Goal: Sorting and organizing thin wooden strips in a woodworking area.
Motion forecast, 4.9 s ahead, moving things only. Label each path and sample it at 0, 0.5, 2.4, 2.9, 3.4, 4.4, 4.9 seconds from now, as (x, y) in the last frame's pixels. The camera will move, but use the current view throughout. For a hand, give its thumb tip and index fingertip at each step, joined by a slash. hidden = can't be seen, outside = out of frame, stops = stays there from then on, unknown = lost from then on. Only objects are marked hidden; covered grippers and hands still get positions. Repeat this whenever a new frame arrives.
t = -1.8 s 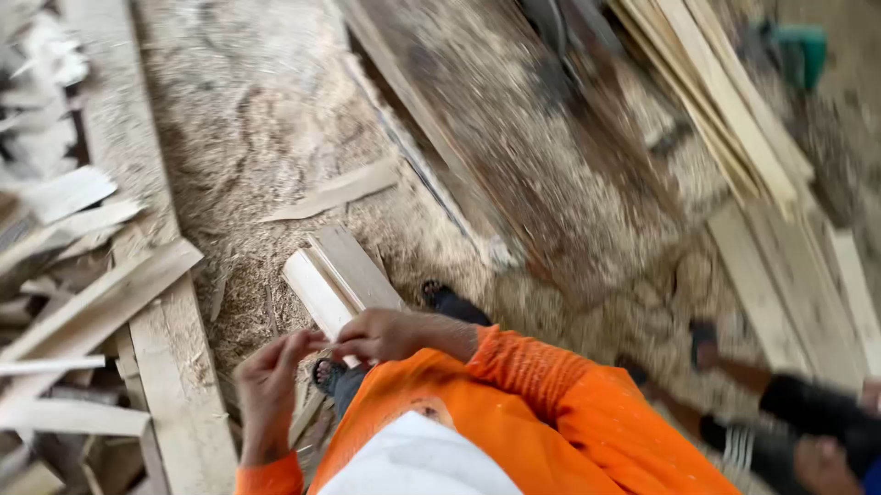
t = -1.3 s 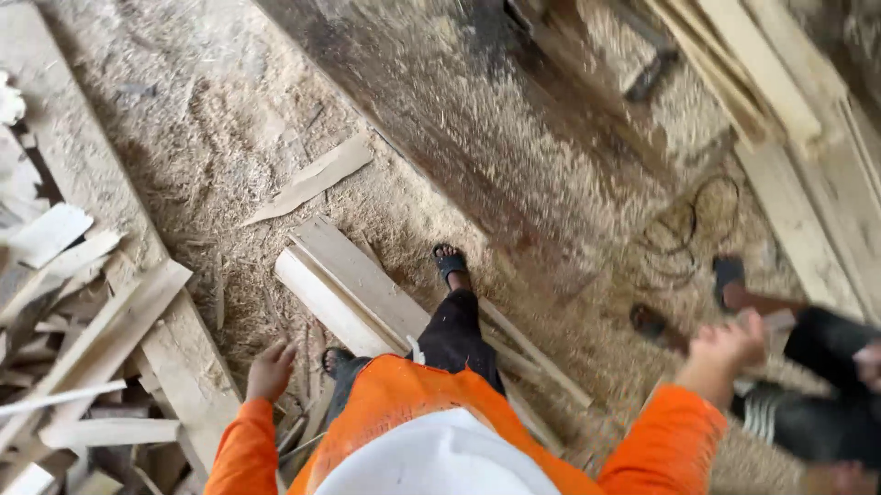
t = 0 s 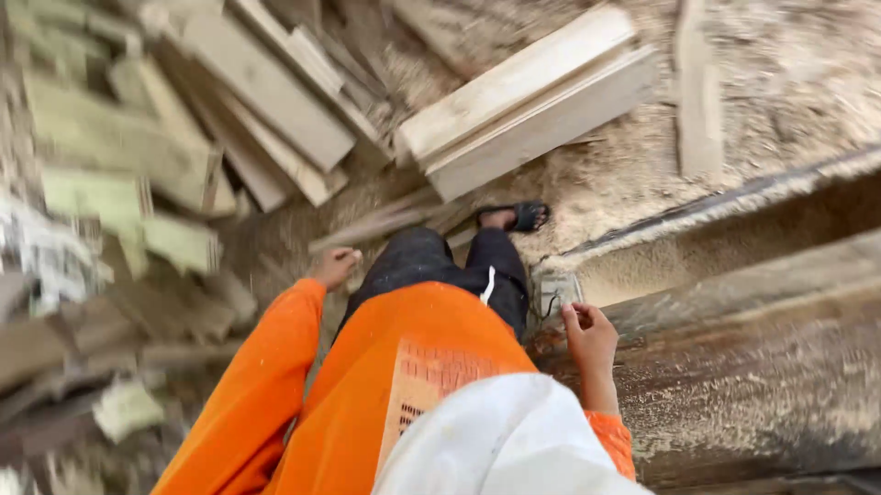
bundle of thin wooden strips: (383, 223) (383, 223) (383, 223) (413, 258) (398, 243) (332, 332) (437, 443)
left hand: (366, 246)/(367, 250) (374, 277)/(375, 271) (355, 297)/(341, 283) unknown
right hand: (567, 303)/(568, 302) (574, 347)/(598, 347) (405, 298)/(407, 297) (407, 260)/(411, 262) (391, 247)/(404, 248) (312, 351)/(316, 336) outside

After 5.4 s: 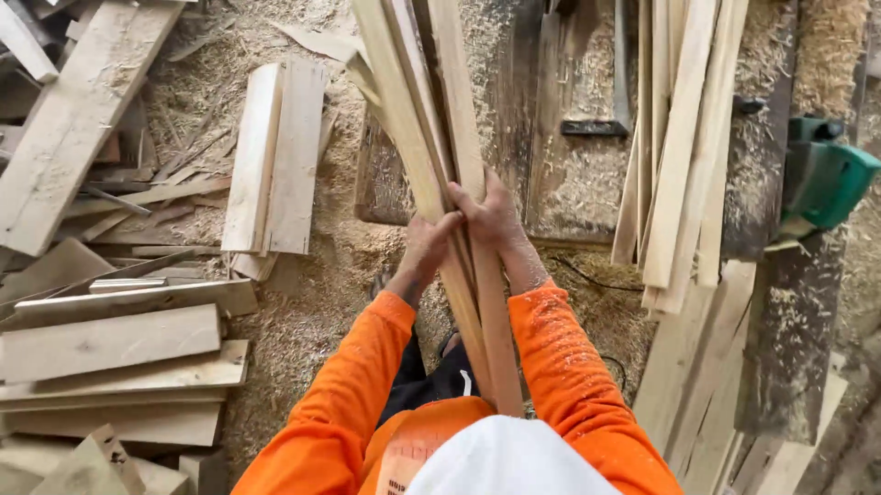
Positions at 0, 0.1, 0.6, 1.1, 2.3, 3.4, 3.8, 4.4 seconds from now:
bundle of thin wooden strips: (443, 165) (439, 163) (419, 90) (429, 98) (414, 147) (406, 117) stops
pale wooden strip: hidden hidden (454, 58) (474, 89) (497, 185) (539, 133) (540, 125) (542, 79)
left hand: (457, 211)/(458, 209) (450, 194)/(453, 194) (433, 103)/(389, 75) (436, 153)/(392, 109) (413, 175)/(380, 138) (542, 153)/(532, 122) (545, 132)/(535, 101) (547, 79)/(538, 49)
right hand: (450, 183)/(461, 168) (446, 165)/(456, 153) (442, 163)/(489, 138) (449, 188)/(476, 175) (483, 312)/(512, 269) (517, 289)/(523, 297) (521, 260)/(529, 263) (526, 203)/(537, 201)

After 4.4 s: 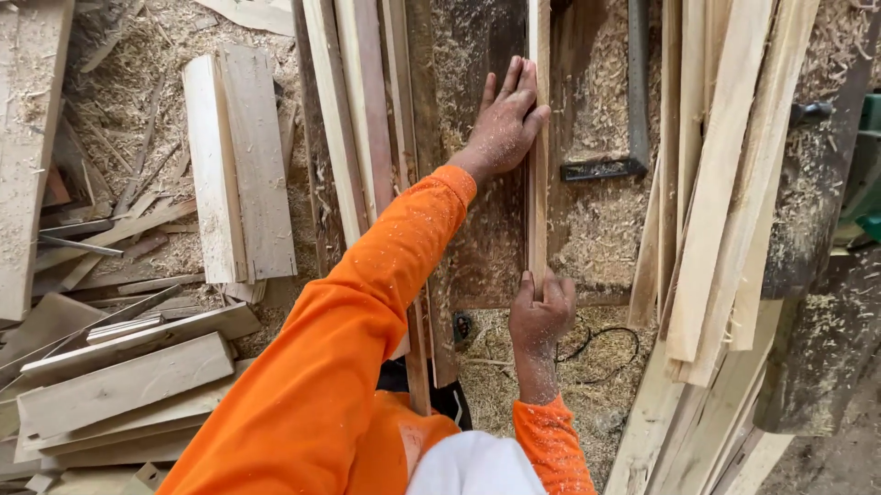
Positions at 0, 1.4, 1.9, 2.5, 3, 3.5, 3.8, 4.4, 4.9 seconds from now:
pale wooden strip: (538, 110) (551, 1) (574, 402) (551, 286) (538, 201) (544, 187) (543, 178) (543, 172) (544, 159)
left hand: (544, 105)/(529, 60) (557, 50)/outside (571, 409)/(609, 407) (570, 283)/(561, 269) (543, 230)/(532, 183) (549, 200)/(537, 157) (548, 189)/(535, 145) (546, 176)/(535, 134) (548, 152)/(538, 114)
right hand: (529, 272)/(542, 267) (542, 143)/(557, 147) outside (539, 466)/(556, 441) (525, 361)/(542, 357) (533, 334)/(546, 332) (533, 325)/(547, 320) (536, 316)/(549, 310) (536, 297)/(550, 288)

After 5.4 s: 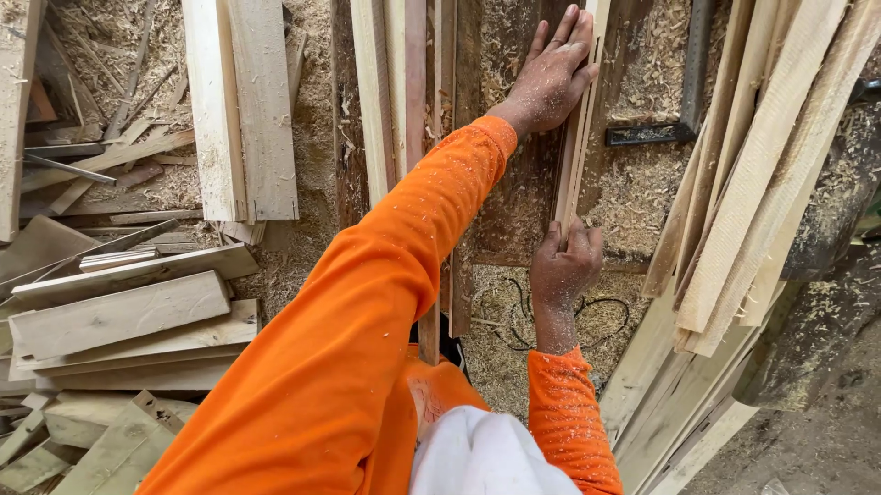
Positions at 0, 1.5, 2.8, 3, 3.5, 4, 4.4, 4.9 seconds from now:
bundle of thin wooden strips: (399, 121) (399, 121) (399, 121) (399, 121) (399, 121) (390, 64) (395, 72) (403, 100)
pale wooden strip: (586, 83) (597, 28) outside outside (566, 165) (743, 150) (770, 134) (766, 153)
left hand: (591, 65)/(587, 22) (596, 34)/outside outside outside (448, 140)/(437, 102) (411, 174)/(378, 140) (422, 182)/(378, 149) (419, 185)/(373, 147)
right hand: (557, 224)/(570, 219) (565, 140)/(578, 142) (576, 70)/(589, 64) (579, 53)/(592, 47) (548, 360)/(551, 361) (681, 312)/(671, 318) (690, 274)/(739, 276) (461, 320)/(474, 297)

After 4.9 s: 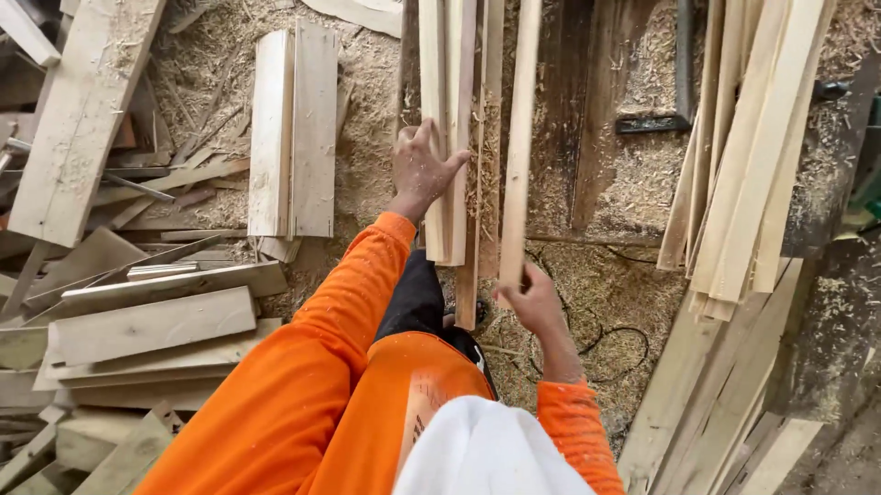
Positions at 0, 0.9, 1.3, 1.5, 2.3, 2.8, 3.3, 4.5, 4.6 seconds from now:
thin rough-edged wooden strip: (520, 131) (594, 134) (603, 78) (602, 49) (603, 40) (717, 398) (589, 187) (604, 72) (604, 53)
left hand: (468, 157)/(431, 127) (592, 173)/(586, 137) (599, 113)/(591, 79) (601, 86)/(585, 53) (512, 179)/(509, 139) (681, 365)/(737, 357) (612, 167)/(598, 175) (606, 109)/(597, 70) (608, 92)/(600, 53)
right hand: (501, 279)/(510, 265) (553, 291)/(560, 291) (570, 234)/(591, 209) (581, 189)/(602, 161) (585, 178)/(604, 148) outside/(678, 446) (569, 348)/(579, 335) (582, 228)/(602, 196) (585, 211)/(604, 176)

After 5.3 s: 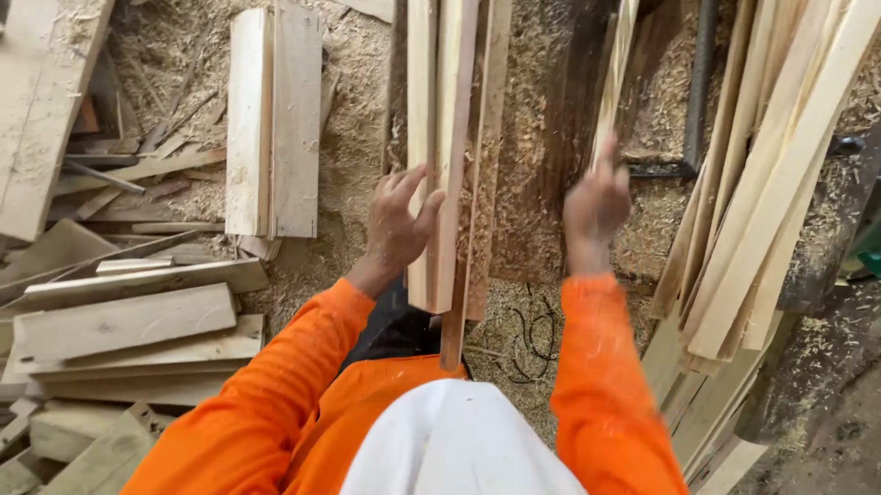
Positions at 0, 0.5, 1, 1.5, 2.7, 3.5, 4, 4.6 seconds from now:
bundle of thin wooden strips: (443, 131) (427, 125) (427, 154) stops
thin rough-edged wooden strip: (618, 62) (658, 254) (794, 174) (763, 256) stops
pinkish wooden strip: hidden hidden (420, 155) (517, 244) (564, 277) (589, 212) (594, 183) (602, 130)
left hand: (444, 193)/(424, 160) (450, 176)/(419, 161) (419, 172)/(431, 182) (514, 235)/(522, 216) (565, 249)/(564, 254) (587, 221)/(584, 181) (596, 191)/(590, 157) (608, 124)/(602, 90)
right hand: (599, 173)/(618, 139) (612, 456)/(598, 461) (712, 338)/(729, 333) (514, 407)/(512, 368) (526, 412)/(565, 393) (550, 349)/(567, 343) (560, 322)/(576, 314) (572, 265)/(583, 262)

